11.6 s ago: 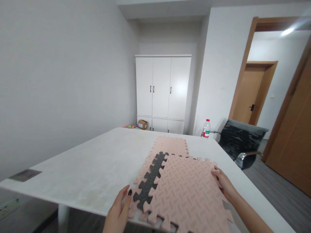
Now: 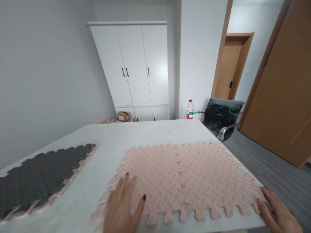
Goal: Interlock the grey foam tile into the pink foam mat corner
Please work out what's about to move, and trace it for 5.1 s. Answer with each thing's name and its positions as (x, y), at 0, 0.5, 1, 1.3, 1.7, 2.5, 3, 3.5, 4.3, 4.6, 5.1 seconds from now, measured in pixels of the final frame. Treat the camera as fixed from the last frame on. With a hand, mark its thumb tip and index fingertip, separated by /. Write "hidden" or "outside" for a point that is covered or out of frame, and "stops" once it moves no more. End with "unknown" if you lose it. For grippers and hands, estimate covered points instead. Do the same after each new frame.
grey foam tile: (41, 175) (41, 175) (41, 175) (41, 175) (41, 175) hidden hidden hidden (190, 132) stops
left hand: (138, 198)/(135, 180) (181, 198)/(184, 182) (181, 196)/(183, 182) (183, 197)/(183, 181) (184, 194)/(183, 182) unknown

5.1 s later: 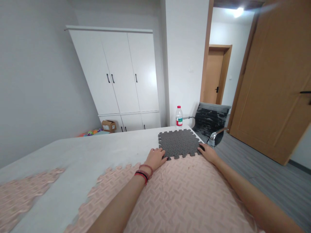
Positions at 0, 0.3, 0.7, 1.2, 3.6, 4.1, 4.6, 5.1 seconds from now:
pink foam tile: (17, 195) (17, 195) (17, 195) (17, 195) (74, 136) (140, 145) (137, 149) (137, 149)
left hand: (167, 158)/(164, 156) (169, 159)/(177, 154) (170, 160)/(179, 157) (181, 165)/(181, 158) (16, 174)/(17, 178) (108, 163)/(106, 166) (109, 166)/(107, 168) (110, 167)/(111, 168)
right hand: (199, 148)/(199, 144) (197, 149)/(198, 145) (191, 153)/(199, 148) (201, 149)/(200, 145) (195, 153)/(192, 150) (161, 144)/(162, 146) (155, 158)/(156, 154) (156, 158)/(157, 152)

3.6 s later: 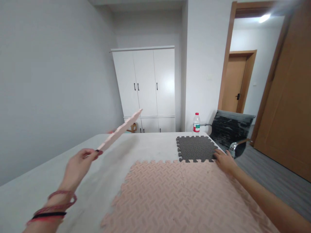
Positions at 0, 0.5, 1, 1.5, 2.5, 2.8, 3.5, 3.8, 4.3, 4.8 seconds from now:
pink foam tile: (121, 131) (163, 144) (159, 148) (159, 148) (160, 146) stops
left hand: (97, 150)/(96, 153) (142, 155)/(140, 156) (140, 157)/(138, 159) (141, 159)/(141, 160) (155, 166)/(159, 162) (155, 166)/(158, 163) (159, 154)/(158, 149) (175, 147)/(173, 143) (179, 144)/(178, 141) (180, 143)/(179, 139)
right hand: (214, 158)/(211, 155) (182, 145)/(182, 148) (176, 157)/(177, 154) (177, 157)/(178, 153) (172, 165)/(169, 163) (171, 165)/(168, 162) (202, 147)/(204, 144) (212, 153)/(215, 148) (212, 152)/(215, 147) (213, 151)/(215, 147)

